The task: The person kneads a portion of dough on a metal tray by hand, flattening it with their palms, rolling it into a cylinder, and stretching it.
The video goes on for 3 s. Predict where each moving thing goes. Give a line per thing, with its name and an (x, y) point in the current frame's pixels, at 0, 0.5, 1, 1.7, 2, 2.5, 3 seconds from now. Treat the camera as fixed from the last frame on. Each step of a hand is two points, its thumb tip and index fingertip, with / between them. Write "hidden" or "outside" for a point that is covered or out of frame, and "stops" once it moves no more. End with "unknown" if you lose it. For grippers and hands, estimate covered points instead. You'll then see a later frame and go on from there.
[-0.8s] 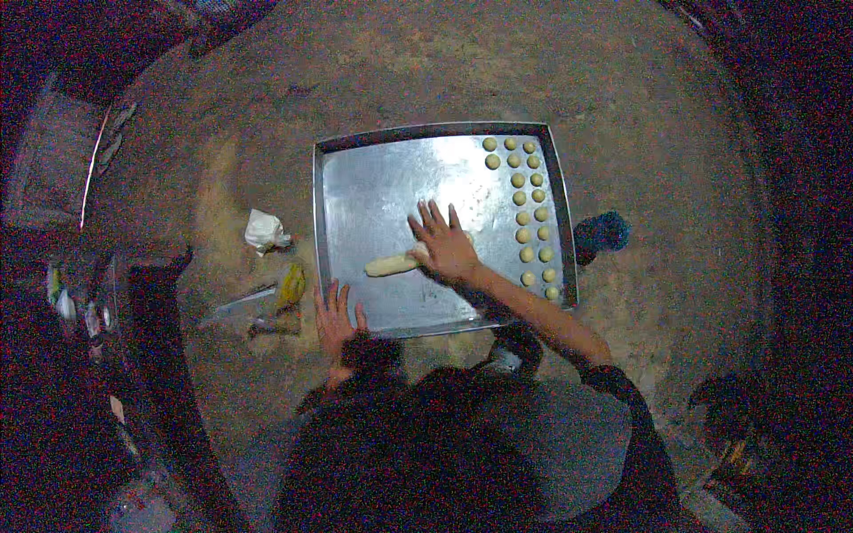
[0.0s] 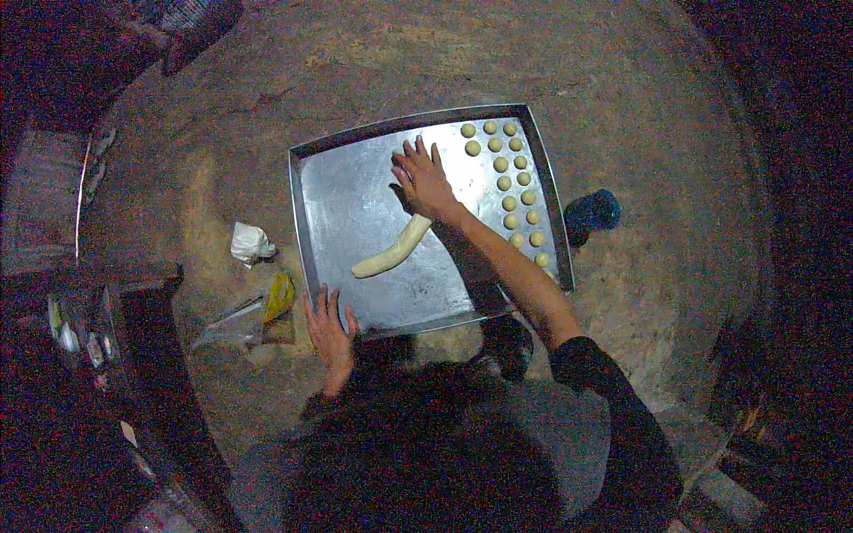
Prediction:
long pale dough roll: (408, 240) (405, 259) (405, 227) (407, 256) (404, 228) (403, 254) (414, 245)
right hand: (392, 183)/(393, 159) (432, 286)/(431, 243) (359, 203)/(365, 168) (366, 294)/(356, 254) (362, 189)/(367, 155) (387, 289)/(372, 250) (408, 186)/(410, 153)

